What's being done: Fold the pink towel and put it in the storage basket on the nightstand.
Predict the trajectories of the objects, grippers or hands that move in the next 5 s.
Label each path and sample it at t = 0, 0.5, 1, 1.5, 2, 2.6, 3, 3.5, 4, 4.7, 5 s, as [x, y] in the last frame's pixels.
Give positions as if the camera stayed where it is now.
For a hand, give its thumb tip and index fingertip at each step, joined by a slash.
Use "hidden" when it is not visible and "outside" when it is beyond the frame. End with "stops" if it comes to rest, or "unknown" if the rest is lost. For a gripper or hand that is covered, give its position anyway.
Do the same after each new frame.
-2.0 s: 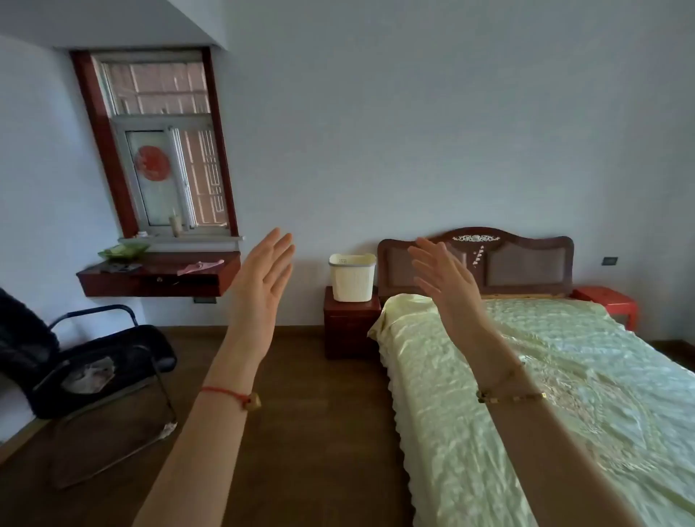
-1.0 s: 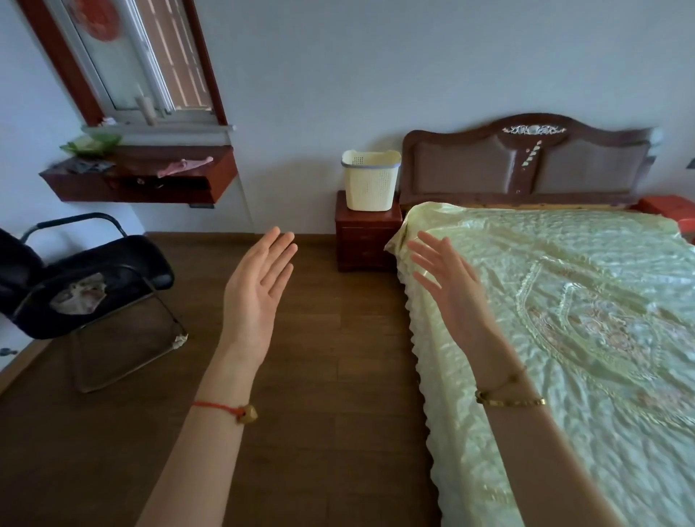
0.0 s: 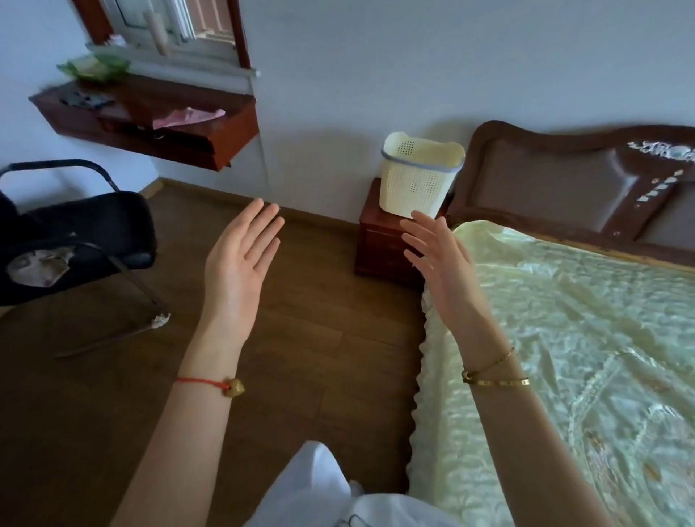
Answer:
pink patterned towel: [187, 117] [187, 117] [187, 117] [187, 117] [187, 117] [187, 117] [195, 117] [194, 112] [180, 65] [180, 59] [188, 89]
left hand: [242, 214]/[262, 199] [213, 137]/[226, 129] [194, 85]/[198, 85] [174, 51]/[178, 52] [156, 49]/[160, 53] [164, 73]/[164, 71] [182, 94]/[181, 97] [181, 100]/[184, 102] [151, 51]/[150, 48] [143, 35]/[144, 32] [154, 70]/[154, 70]
right hand: [437, 218]/[412, 213] [338, 131]/[324, 134] [289, 80]/[279, 87] [249, 44]/[239, 51] [223, 49]/[216, 58] [211, 75]/[209, 79] [220, 108]/[222, 109] [219, 95]/[218, 96] [201, 43]/[199, 41] [199, 29]/[198, 29] [201, 62]/[200, 61]

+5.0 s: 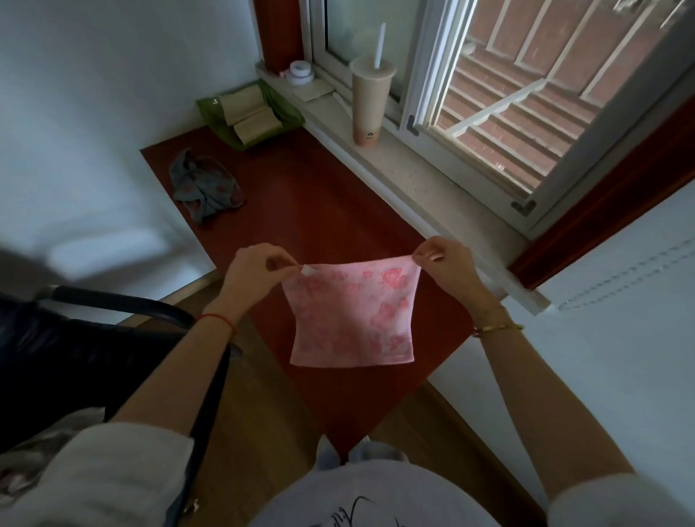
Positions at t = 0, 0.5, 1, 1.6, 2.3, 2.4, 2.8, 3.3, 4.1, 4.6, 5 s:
pink patterned towel: [353, 312] [348, 324] [348, 326] [346, 330] [331, 284] [333, 274] [343, 308] [349, 323] [348, 338] [348, 341] [359, 318]
left hand: [297, 269]/[297, 267] [297, 344]/[299, 340] [299, 356]/[297, 358] [300, 356]/[293, 359] [298, 272]/[292, 262] [303, 263]/[298, 253] [310, 285]/[309, 266] [320, 292]/[321, 282] [312, 335]/[318, 328] [322, 318]/[320, 316] [328, 308]/[325, 304]
right hand: [416, 257]/[415, 258] [409, 328]/[407, 329] [403, 334]/[401, 334] [299, 306]/[298, 306] [349, 238]/[343, 228] [363, 235]/[358, 227] [390, 275]/[388, 265] [383, 280]/[380, 278] [380, 316]/[378, 313] [377, 312]/[376, 310] [394, 307]/[390, 299]

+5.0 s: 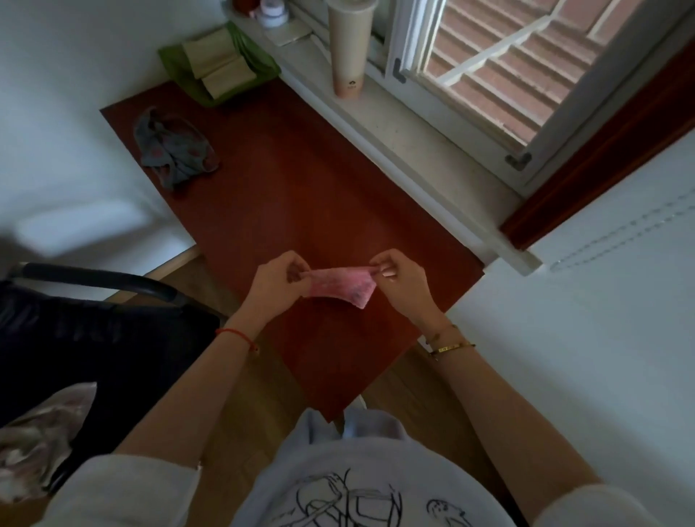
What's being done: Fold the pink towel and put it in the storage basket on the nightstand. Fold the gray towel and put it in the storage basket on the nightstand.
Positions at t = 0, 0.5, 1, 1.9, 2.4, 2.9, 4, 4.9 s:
pink patterned towel: [342, 285] [401, 418] outside outside outside outside outside hidden
left hand: [308, 276]/[305, 272] [371, 385]/[371, 375] outside outside outside outside outside outside
right hand: [378, 272]/[373, 264] [461, 424]/[456, 409] outside outside outside outside outside outside

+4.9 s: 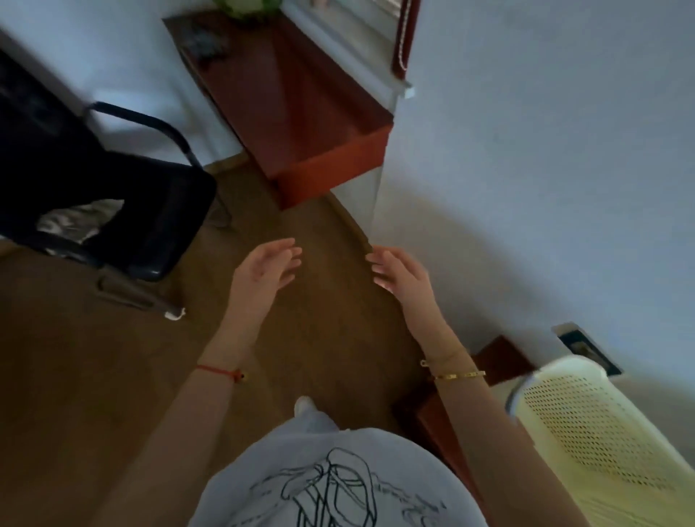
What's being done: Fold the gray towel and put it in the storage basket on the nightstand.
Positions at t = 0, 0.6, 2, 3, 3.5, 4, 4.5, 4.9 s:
gray towel with red polka dots: [205, 42] [205, 42] [205, 42] [194, 4] outside outside outside [286, 19]
left hand: [287, 253]/[295, 244] [157, 130]/[165, 123] [190, 29]/[188, 28] outside outside outside outside outside
right hand: [385, 253]/[372, 249] [247, 123]/[238, 125] [216, 24]/[218, 29] outside outside outside outside outside

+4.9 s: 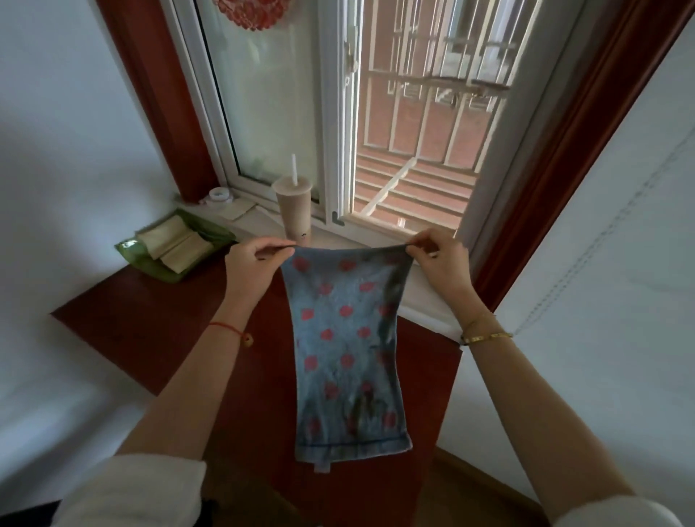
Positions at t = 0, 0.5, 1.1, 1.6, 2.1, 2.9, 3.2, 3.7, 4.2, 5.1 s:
gray towel with red polka dots: [347, 350] [349, 392] [348, 393] [347, 396] [347, 392] [333, 347] [346, 404] [350, 413] [350, 425] [342, 433]
left hand: [290, 252]/[291, 245] [301, 367]/[304, 363] [308, 458]/[311, 455] [303, 440]/[290, 436] [299, 429]/[292, 425] [272, 341]/[274, 331] [280, 360]/[281, 350] [301, 387]/[305, 382] [301, 467]/[305, 458] [298, 449]/[288, 445]
right hand: [411, 249]/[409, 246] [405, 363]/[404, 362] [402, 438]/[402, 438] [321, 339]/[317, 339] [310, 335]/[304, 335] [402, 310]/[403, 305] [420, 344]/[420, 340] [403, 370]/[399, 366] [414, 455]/[404, 447] [306, 400]/[302, 397]

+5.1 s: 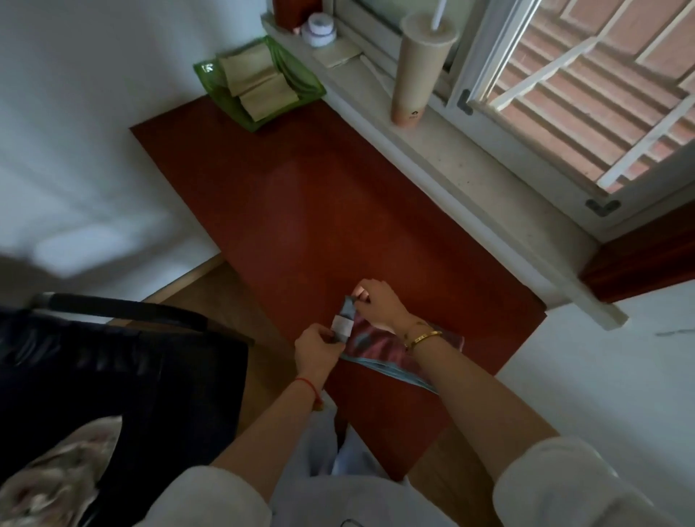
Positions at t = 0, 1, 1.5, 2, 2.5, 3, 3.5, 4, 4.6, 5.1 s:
gray towel with red polka dots: [386, 347] [421, 338] [403, 344] [402, 343] [397, 341] [439, 369] outside outside outside outside
left hand: [340, 345]/[331, 337] [405, 276]/[416, 261] [386, 318]/[395, 311] [370, 337]/[381, 331] [380, 324]/[376, 305] [415, 362]/[419, 339] outside outside outside outside
right hand: [360, 303]/[356, 298] [477, 296]/[473, 281] [442, 331]/[434, 322] [448, 348]/[437, 334] [433, 333]/[430, 320] [472, 376]/[472, 362] outside outside unknown

